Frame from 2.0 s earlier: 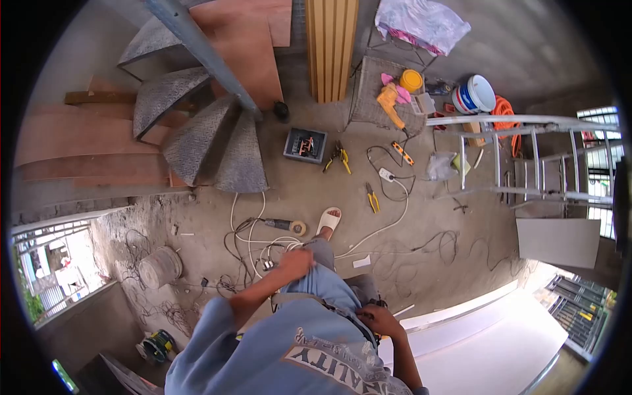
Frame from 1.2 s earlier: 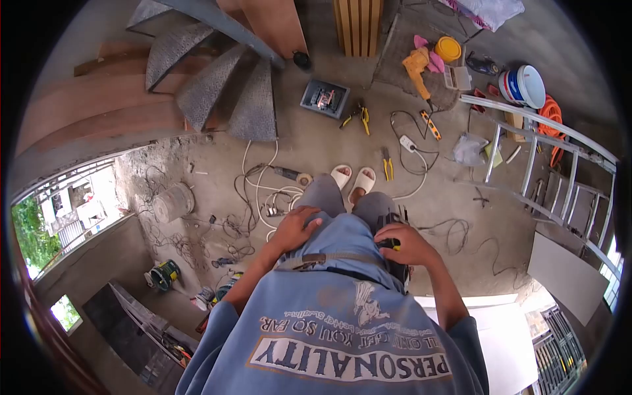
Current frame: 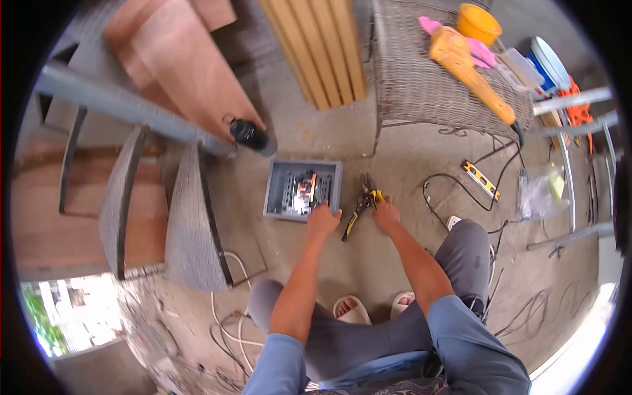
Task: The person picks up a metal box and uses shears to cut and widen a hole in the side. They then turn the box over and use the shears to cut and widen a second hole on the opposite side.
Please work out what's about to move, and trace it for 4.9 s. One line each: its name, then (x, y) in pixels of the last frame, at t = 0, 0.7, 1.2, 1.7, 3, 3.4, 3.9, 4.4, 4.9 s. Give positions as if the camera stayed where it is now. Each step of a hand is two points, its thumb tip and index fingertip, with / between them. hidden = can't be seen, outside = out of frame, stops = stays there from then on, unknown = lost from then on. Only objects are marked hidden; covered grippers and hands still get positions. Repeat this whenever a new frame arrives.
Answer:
gray metal electrical box: (302, 190) (308, 206) (317, 218) (275, 245) (302, 250) stops
left hand: (339, 213)/(326, 203) (307, 237)/(305, 229) (328, 286)/(320, 279) (303, 274)/(286, 243) (294, 250)/(297, 241) (304, 250)/(303, 244) (306, 256)/(300, 249) stops
right hand: (370, 208)/(379, 201) (353, 168)/(344, 187) (322, 233)/(327, 203) (325, 284)/(330, 224) (306, 280)/(312, 238) (312, 281)/(315, 242) (317, 286)/(315, 241) stops

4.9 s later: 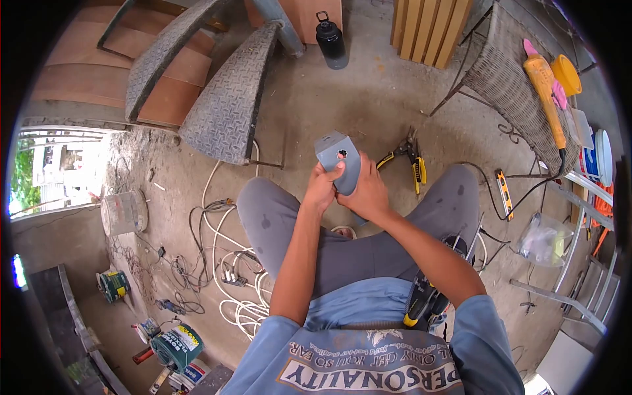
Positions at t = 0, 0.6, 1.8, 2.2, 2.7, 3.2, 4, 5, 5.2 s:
gray metal electrical box: (339, 162) (344, 166) (353, 174) (354, 164) (354, 137) (324, 128) (341, 146) (339, 147) (328, 150)
yellow-handled combination pliers: hidden hidden hidden hidden (467, 254) (467, 254) (467, 254) (475, 229) (486, 207)
left hand: (344, 162)/(343, 151) (321, 183)/(307, 157) (360, 171)/(362, 146) (347, 143)/(334, 128) (314, 141)/(318, 140) (313, 128)/(302, 136) (338, 134)/(320, 134) (340, 171)/(326, 130) (321, 175)/(321, 132)
right hand: (340, 195)/(361, 152) (347, 195)/(368, 155) (360, 206)/(373, 165) (354, 197)/(377, 163) (382, 190)/(383, 153) (469, 243)/(470, 243) (439, 274)/(441, 274) (466, 241)/(468, 237) (474, 221)/(478, 213)

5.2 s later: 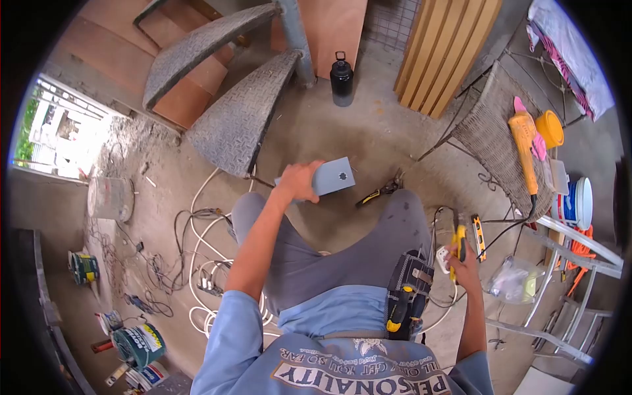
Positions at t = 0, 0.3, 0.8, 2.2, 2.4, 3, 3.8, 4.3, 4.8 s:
gray metal electrical box: (324, 179) (308, 177) (317, 190) (328, 196) (327, 196) (329, 199) (326, 207) (335, 206) (339, 209)
yellow-handled combination pliers: (458, 241) (375, 209) (360, 215) (377, 203) (377, 203) (380, 208) (389, 224) (388, 216) (393, 210)
left hand: (314, 200)/(320, 162) (308, 193)/(316, 162) (313, 207)/(329, 177) (345, 213)/(354, 183) (345, 213)/(355, 184) (350, 221)/(363, 191) (330, 222)/(331, 188) (342, 232)/(346, 198) (353, 233)/(349, 198)
right hand: (447, 254)/(451, 248) (390, 235)/(384, 224) (390, 240)/(382, 232) (426, 204)/(415, 200) (425, 203)/(411, 199) (426, 202)/(423, 198) (424, 252)/(411, 232) (425, 237)/(410, 220) (428, 233)/(416, 218)

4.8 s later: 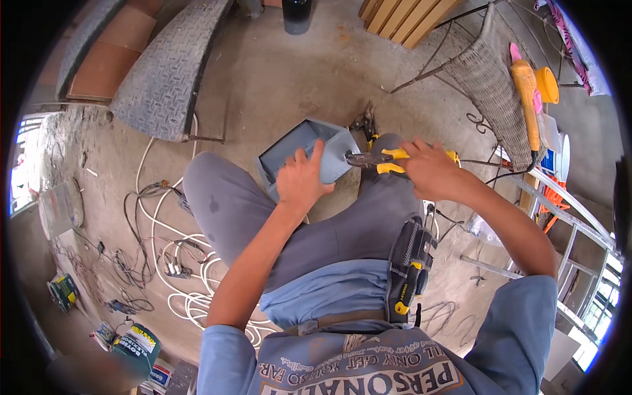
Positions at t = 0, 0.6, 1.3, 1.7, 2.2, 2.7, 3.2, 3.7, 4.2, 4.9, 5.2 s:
gray metal electrical box: (307, 158) (316, 160) (319, 164) (322, 165) (316, 168) (308, 159) (288, 182) (257, 287) (314, 271) (322, 229) (316, 230)
yellow-handled combination pliers: (383, 161) (384, 170) (386, 174) (387, 180) (389, 180) (391, 162) (436, 169) (416, 218) (454, 202) (418, 257) (416, 256)
left hand: (327, 185)/(318, 144) (350, 183)/(319, 160) (345, 181)/(331, 163) (348, 185)/(337, 168) (332, 159)/(329, 167) (300, 140)/(311, 146) (241, 244)/(268, 192) (276, 335)/(251, 269) (365, 304)/(326, 267) (382, 307)/(376, 247) (371, 312)/(385, 279)
right hand: (422, 184)/(405, 165) (421, 197)/(400, 179) (418, 196)/(403, 191) (413, 210)/(413, 203) (415, 214)/(396, 197) (396, 202)/(391, 188) (429, 201)/(430, 188) (411, 234)/(411, 229) (439, 216)/(440, 206) (382, 306)/(388, 263) (379, 305)/(386, 265)

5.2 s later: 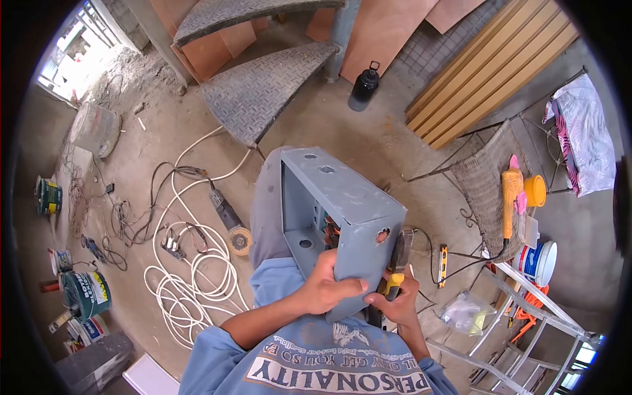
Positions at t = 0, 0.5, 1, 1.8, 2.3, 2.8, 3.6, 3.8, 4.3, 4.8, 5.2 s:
gray metal electrical box: (342, 227) (339, 225) (337, 231) (329, 206) (366, 190) (345, 201) (344, 216) stops
yellow-handled combination pliers: (396, 272) (396, 266) (398, 259) (436, 264) (450, 264) (377, 291) (384, 306) (383, 305) (383, 304) (388, 304) (391, 306)
left hand: (362, 283)/(377, 263) (346, 254)/(364, 229) (333, 204)/(377, 164) (391, 148)/(349, 137) (354, 225)/(350, 154) (327, 238)/(297, 205) (336, 265)/(319, 242) (334, 267)/(320, 243) (334, 265)/(319, 244) (336, 265)/(322, 243) (337, 264)/(324, 240)
right hand: (362, 301)/(373, 276) (363, 293)/(378, 264) (379, 276)/(388, 251) (429, 284)/(428, 260) (437, 305)/(434, 272) (390, 338)/(366, 302) (407, 348)/(377, 322) (397, 343)/(375, 321) (394, 350)/(372, 324) (401, 350)/(375, 325) (406, 350)/(378, 326)

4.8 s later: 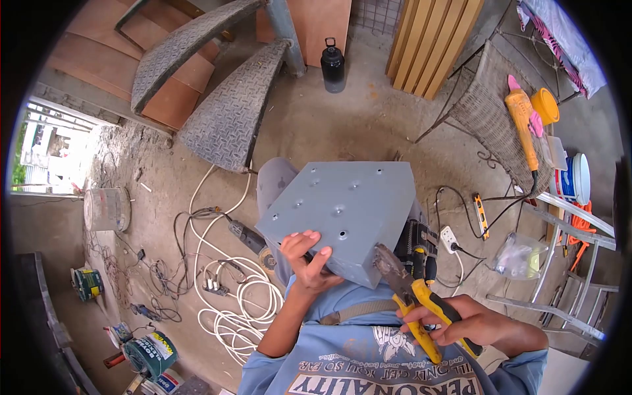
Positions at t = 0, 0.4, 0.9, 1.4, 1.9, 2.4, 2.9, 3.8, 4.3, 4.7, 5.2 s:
gray metal electrical box: (341, 217) (341, 215) (338, 212) (339, 216) (338, 217) (342, 239) (347, 218) (348, 205) (318, 183) (306, 173) (267, 191)
yellow-handled combination pliers: (415, 294) (419, 295) (409, 293) (412, 297) (406, 296) (422, 293) (432, 251) (426, 247) (478, 257) (412, 289) (409, 290)
left hand: (355, 264)/(327, 250) (356, 262)/(328, 247) (355, 259)/(319, 244) (352, 263)/(321, 245) (348, 263)/(319, 247) (335, 282)/(326, 268) (342, 254)/(322, 227) (348, 244)/(323, 211) (289, 217)/(244, 183) (277, 208)/(236, 173) (246, 221)/(201, 198)
right hand: (439, 342)/(406, 319) (444, 340)/(410, 320) (422, 333)/(406, 323) (423, 329)/(406, 324) (412, 325)/(404, 328) (445, 319)/(439, 319) (456, 274)/(455, 252) (448, 268)/(451, 248) (466, 265)/(470, 266) (401, 295)/(408, 293) (415, 273)/(419, 271)

